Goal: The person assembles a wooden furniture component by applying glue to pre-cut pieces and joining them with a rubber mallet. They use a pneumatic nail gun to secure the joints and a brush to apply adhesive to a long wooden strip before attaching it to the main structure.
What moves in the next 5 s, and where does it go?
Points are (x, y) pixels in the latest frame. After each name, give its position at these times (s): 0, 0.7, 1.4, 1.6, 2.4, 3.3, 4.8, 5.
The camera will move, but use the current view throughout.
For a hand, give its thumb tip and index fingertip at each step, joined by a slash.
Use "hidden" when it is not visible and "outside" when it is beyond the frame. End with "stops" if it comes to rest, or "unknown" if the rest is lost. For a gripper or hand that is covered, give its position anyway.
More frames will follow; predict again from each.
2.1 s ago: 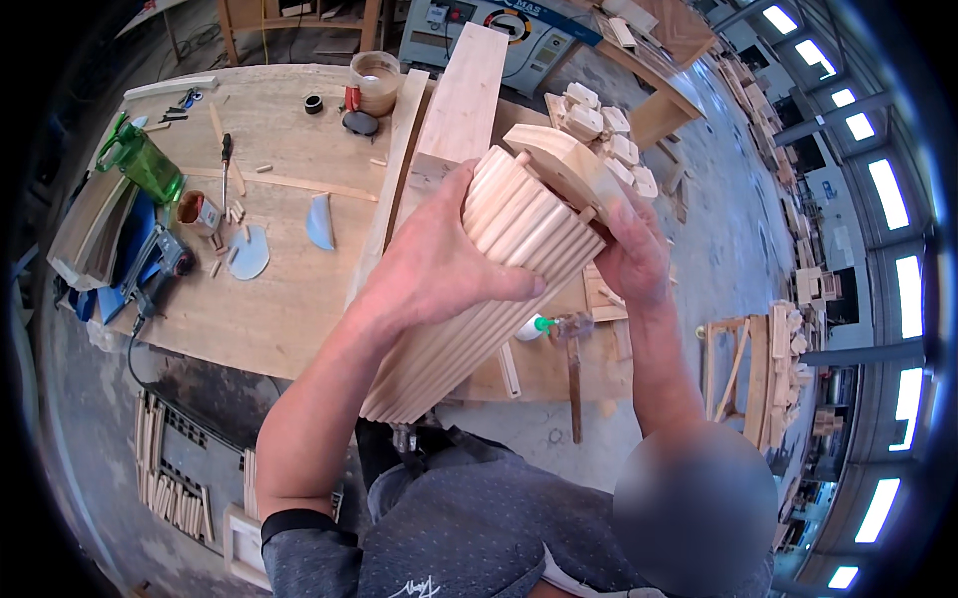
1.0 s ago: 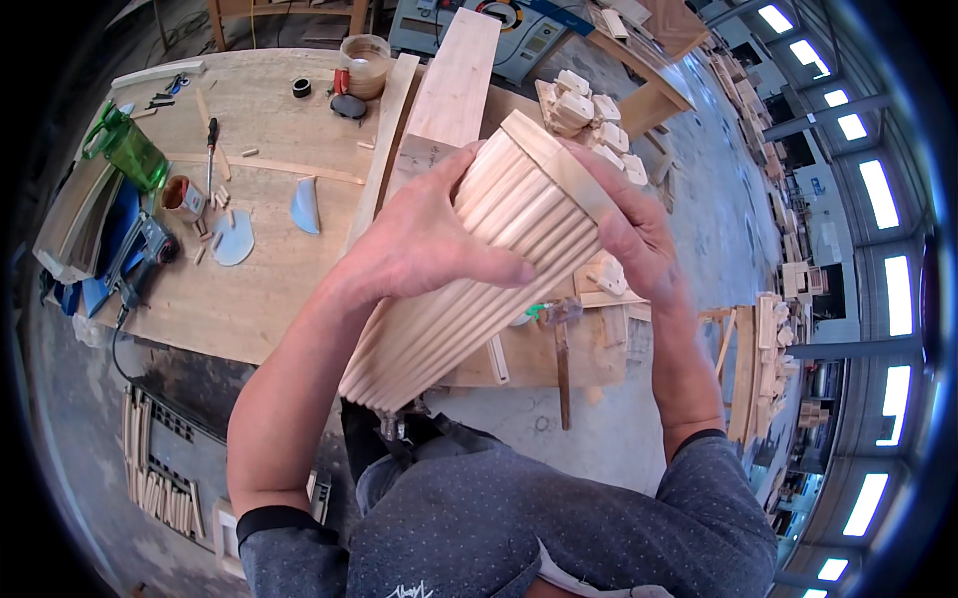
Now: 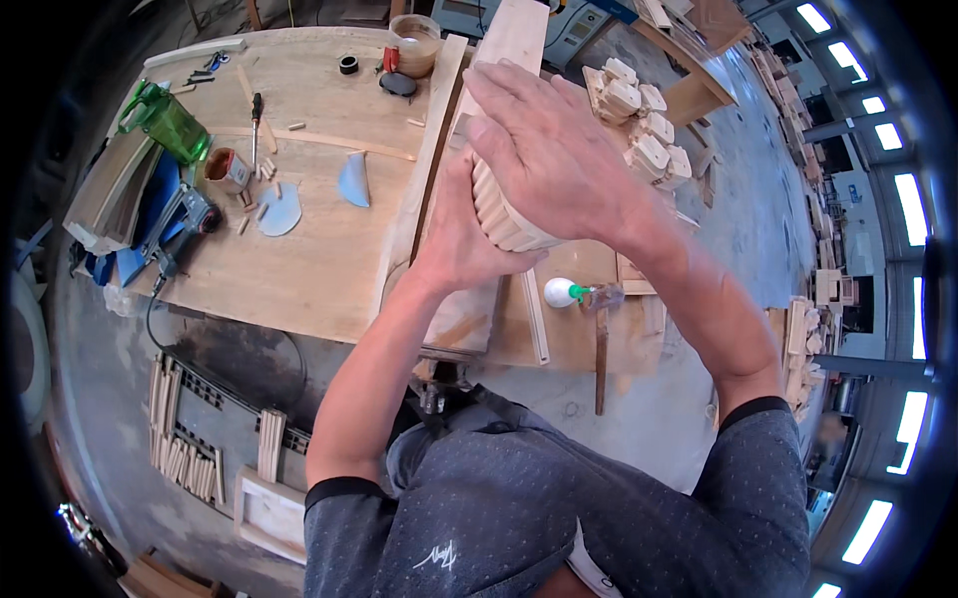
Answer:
fluted wooden corner piece: (497, 217) (505, 224) (550, 251) (556, 251) (534, 251) (508, 255) (482, 229) (482, 229)
rounded wooden end cap: (533, 180) (513, 180) (558, 188) (556, 203) (544, 188) (539, 198) (557, 174) (557, 174)
gray pneumatic nail gun: (184, 224) (184, 224) (184, 224) (184, 224) (184, 224) (184, 224) (183, 269) (198, 280)
left hand: (540, 251)/(487, 147) (556, 241)/(455, 110) (525, 267)/(566, 115) (484, 246)/(598, 140) (462, 203)/(544, 145) (468, 217)/(536, 149) (191, 311)/(177, 303) (221, 345)/(212, 330)
right hand: (504, 132)/(502, 92) (523, 135)/(520, 130) (573, 172)/(596, 92) (556, 250)/(604, 141) (575, 210)/(564, 139) (532, 244)/(554, 154) (282, 378)/(283, 336) (236, 383)/(253, 307)

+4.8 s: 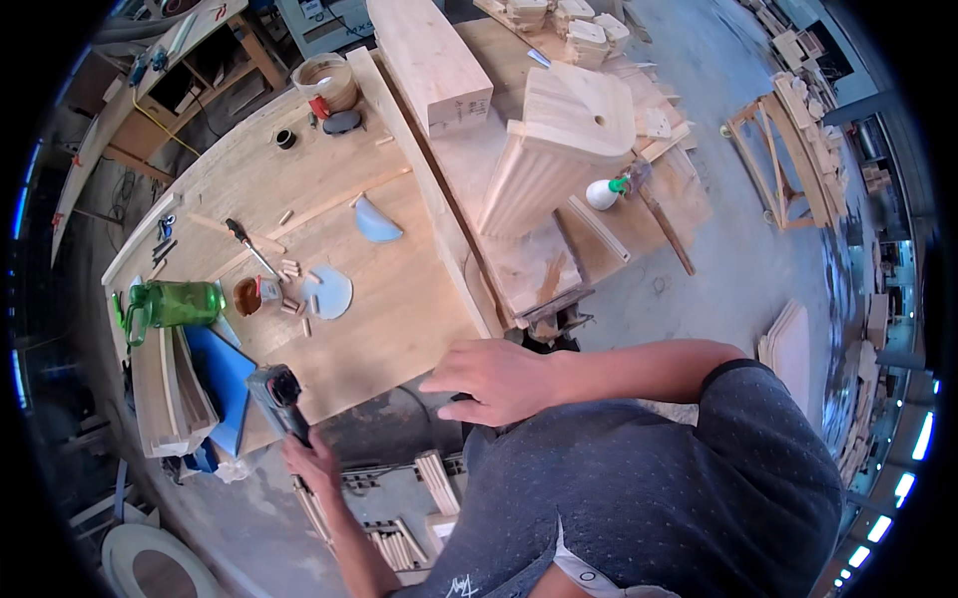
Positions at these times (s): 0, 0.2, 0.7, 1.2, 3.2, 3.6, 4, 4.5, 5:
fluted wooden corner piece: (531, 182) (531, 182) (531, 182) (543, 194) (545, 202) (553, 204) stops
rounded wooden end cap: (576, 112) (576, 112) (576, 112) (590, 109) (577, 141) stops
gray pneumatic nail gun: (280, 401) (314, 399) (806, 295) (637, 262) (858, 105) (841, 88) (829, 78) (827, 46) (830, 56)
left hand: (312, 428)/(295, 431) (371, 433)/(353, 427) (579, 337)/(568, 243) (615, 141)/(590, 69) (542, 170)/(601, 78) (552, 175)/(595, 77) (552, 176)/(598, 79) (554, 178)/(595, 91) (556, 175)/(596, 88)
right hand: (448, 418)/(425, 385) (416, 452)/(384, 382) (688, 348)/(669, 320) (627, 302)/(618, 279) (740, 171)/(719, 122) (743, 162)/(720, 102) (755, 173)/(719, 122) (760, 140)/(717, 79) (765, 140)/(724, 98)

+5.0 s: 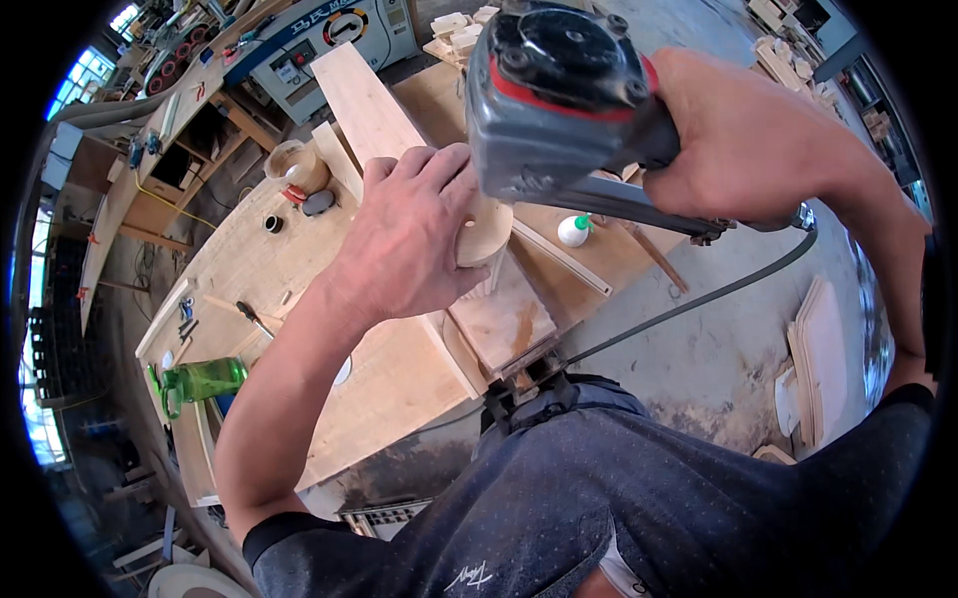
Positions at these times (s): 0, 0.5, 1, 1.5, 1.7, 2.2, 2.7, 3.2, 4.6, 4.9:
fluted wooden corner piece: (491, 277) (493, 272) (476, 289) (474, 288) (477, 289) (470, 293) (479, 285) (475, 292) (387, 210) (427, 209)
gray pneumatic nail gun: (569, 120) (558, 115) (570, 157) (541, 172) (548, 169) (526, 166) (546, 169) (562, 197) (526, 322) (481, 325)
left hand: (467, 264)/(485, 166) (464, 264)/(486, 162) (467, 267)/(486, 170) (474, 269)/(491, 195) (471, 269)/(493, 198) (477, 268)/(496, 196) (472, 274)/(488, 195) (474, 265)/(487, 169) (437, 246)/(378, 208) (465, 239)/(396, 212)
right hand: (678, 182)/(626, 135) (634, 180)/(569, 144) (681, 216)/(637, 179) (657, 228)/(627, 163) (667, 221)/(631, 155) (652, 236)/(609, 183) (658, 214)/(617, 129) (667, 245)/(646, 219) (549, 344)/(525, 305) (507, 348)/(475, 320)

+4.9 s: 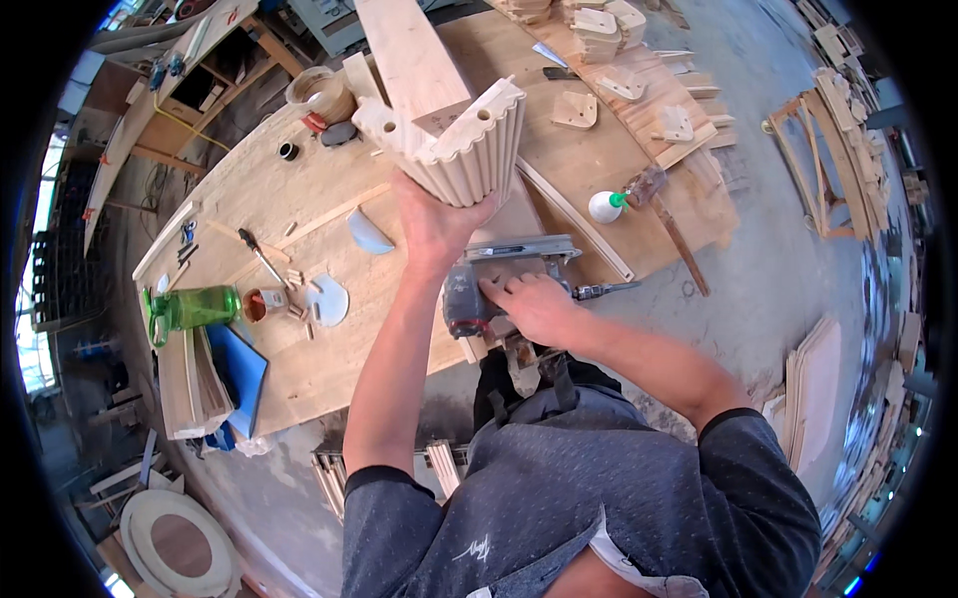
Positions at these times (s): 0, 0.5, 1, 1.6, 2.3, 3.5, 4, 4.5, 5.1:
white glue bottle with green nozzle: (605, 206) (605, 206) (628, 174) (586, 64) (461, 36) (407, 35) (611, 24) (585, 5) (632, 37)
left hand: (493, 194)/(421, 152) (488, 183)/(390, 141) (496, 163)/(387, 130) (506, 157)/(397, 113) (510, 152)/(390, 111) (509, 155)/(394, 113) stops
right hand: (514, 316)/(487, 281) (600, 236)/(626, 221) (633, 179)/(625, 164) (626, 68)/(593, 28) (509, 35)/(520, 11) (499, 40)/outside (643, 59)/(625, 16) (623, 49)/(608, 4) (644, 83)/(630, 30)

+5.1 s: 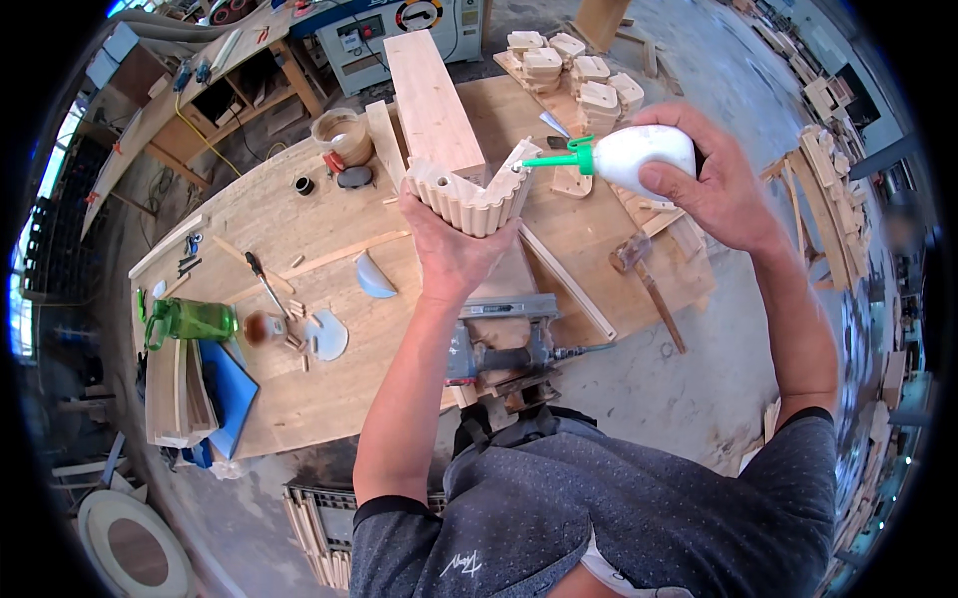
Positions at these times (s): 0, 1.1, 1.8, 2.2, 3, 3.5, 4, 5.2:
white glue bottle with green nozzle: (639, 160) (614, 204) (591, 217) stops
amber rubber mallet: (641, 271) hidden hidden (645, 267) (635, 272) (661, 254) (575, 55) (641, 97)
small wooden dowel: hidden hidden hidden hidden (389, 162) (412, 165) (433, 169) hidden
left hand: (514, 224)/(418, 174) (480, 246)/(388, 204) (297, 354)/(289, 360) (296, 346)/(295, 353) (390, 180)/(388, 172) (419, 171)/(414, 165) (374, 190)/(369, 175) (509, 160)/(499, 143)
right hand: (639, 170)/(633, 123) (631, 214)/(613, 198) (599, 226)/(610, 208) (638, 284)/(650, 264) (635, 294)/(641, 291) (657, 285)/(659, 283) (613, 171)/(595, 124) (681, 168)/(649, 152)

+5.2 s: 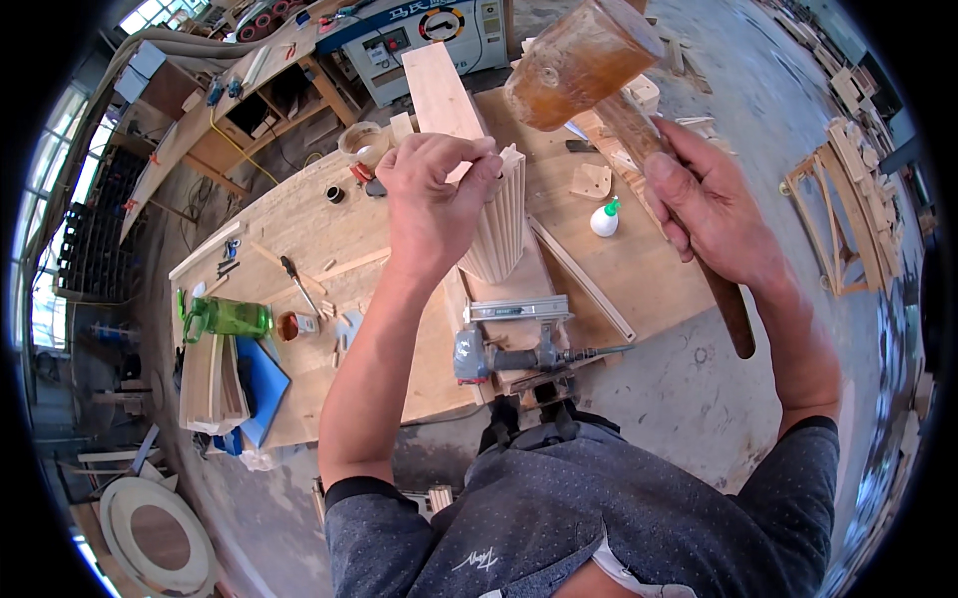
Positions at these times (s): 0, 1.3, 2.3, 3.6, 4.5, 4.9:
fluted wooden corner piece: (497, 224) (471, 208) (440, 252) (490, 176) stops
rounded wooden end cap: (591, 181) (591, 181) (581, 192) (536, 57) (538, 61) (522, 46)
amber rubber mallet: (606, 93) (631, 137) (641, 282) stops
small wooden dowel: hidden (422, 191) hidden (451, 133) (448, 144) (439, 150)
small wooden dowel: (495, 155) (514, 172) hidden (513, 161) (508, 174) hidden
left hand: (496, 166)/(486, 151) (506, 225)/(420, 175) (485, 289)/(395, 241) (511, 205)/(427, 154) stops
right hand: (649, 159)/(625, 147) (665, 219)/(659, 201) (581, 192)/(574, 164) (523, 138)/(490, 85) (525, 178)/(498, 85) (524, 153)/(493, 80)

